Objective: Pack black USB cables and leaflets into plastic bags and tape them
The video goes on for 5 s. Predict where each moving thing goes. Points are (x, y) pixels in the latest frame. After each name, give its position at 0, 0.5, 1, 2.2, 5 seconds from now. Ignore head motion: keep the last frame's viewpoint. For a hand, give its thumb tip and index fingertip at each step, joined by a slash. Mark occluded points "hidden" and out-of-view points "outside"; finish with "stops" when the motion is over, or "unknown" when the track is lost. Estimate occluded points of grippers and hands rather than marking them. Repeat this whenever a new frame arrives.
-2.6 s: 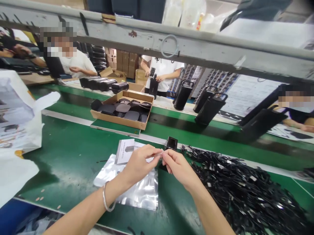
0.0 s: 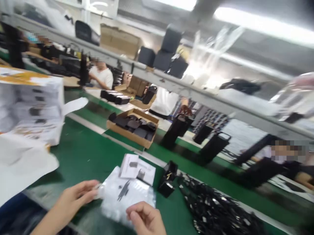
strip of clear tape: (100, 189) (104, 171) (108, 156) hidden hidden
right hand: (134, 209)/(130, 209) (185, 147)/(180, 149) (159, 138)/(156, 138) (93, 164)/(94, 156) (158, 155)/(153, 163)

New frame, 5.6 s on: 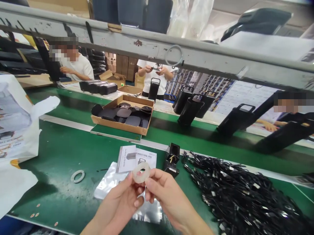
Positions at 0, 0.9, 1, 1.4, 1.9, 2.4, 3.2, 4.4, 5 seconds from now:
clear tape roll: (141, 172) (149, 189) (150, 188) (147, 188) (145, 182) (142, 185) (140, 176) (145, 184) (151, 203)
left hand: (134, 174)/(143, 178) (139, 193)/(145, 195) (141, 195)/(145, 196) (146, 192)/(147, 203) (141, 185)/(147, 188) (143, 187)/(146, 191) (135, 182)/(140, 182) (140, 188)/(146, 188) (152, 209)/(155, 192)
right hand: (147, 178)/(142, 184) (152, 189)/(148, 181) (151, 189)/(147, 182) (153, 183)/(146, 204) (147, 197)/(144, 190) (139, 204)/(141, 197) (155, 185)/(150, 181) (157, 182)/(154, 185) (161, 194)/(158, 196)

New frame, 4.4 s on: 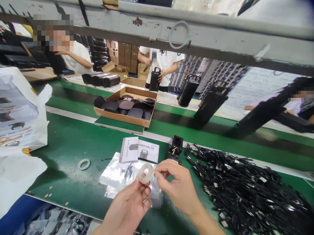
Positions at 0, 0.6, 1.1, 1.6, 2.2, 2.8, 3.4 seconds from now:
clear tape roll: (146, 174) (152, 191) (140, 190) (143, 183) (144, 193) (143, 194) (146, 195)
small wooden stick: (174, 150) (174, 150) (174, 150) (174, 150) (183, 159) (194, 169) (194, 162)
left hand: (141, 177)/(147, 177) (152, 196)/(155, 181) (150, 187)/(149, 193) (153, 184)/(152, 188) (154, 191)/(154, 199) stops
right hand: (158, 172)/(154, 174) (162, 184)/(158, 185) (179, 155)/(176, 153) (181, 148)/(178, 144) (177, 150)/(177, 146) (196, 161)/(194, 162) (194, 164)/(194, 168)

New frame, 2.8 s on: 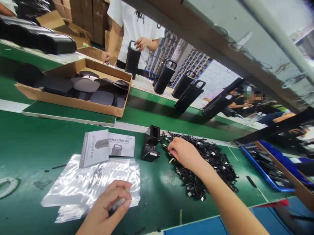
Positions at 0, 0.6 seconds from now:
right hand: (172, 150)/(170, 152) (172, 156)/(171, 159)

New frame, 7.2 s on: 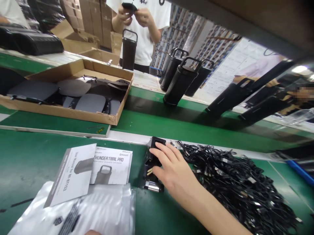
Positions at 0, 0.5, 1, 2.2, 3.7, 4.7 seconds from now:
clear tape roll: hidden hidden outside (157, 185) (117, 173) (132, 181)
small wooden stick: (150, 171) (152, 163) outside (152, 180) (122, 171) (140, 180)
small wooden stick: hidden hidden hidden hidden (173, 160) (145, 175)
right hand: (157, 167)/(158, 172) (159, 161)/(159, 164) outside (168, 178)/(169, 181) (171, 160)/(170, 164) (150, 178)/(140, 181)

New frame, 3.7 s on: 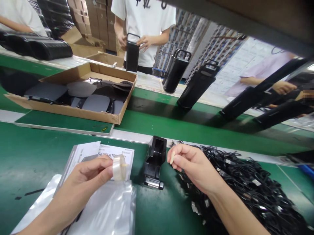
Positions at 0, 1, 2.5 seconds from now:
clear tape roll: (119, 168) (135, 174) (137, 176)
small wooden stick: (124, 166) (140, 175) (141, 177)
small wooden stick: (172, 157) (145, 170) (144, 173)
left hand: (114, 169)/(116, 173) (129, 173)/(135, 179) (131, 174)/(136, 181)
right hand: (170, 157)/(170, 161) (150, 174)/(140, 176) (155, 175)/(149, 162)

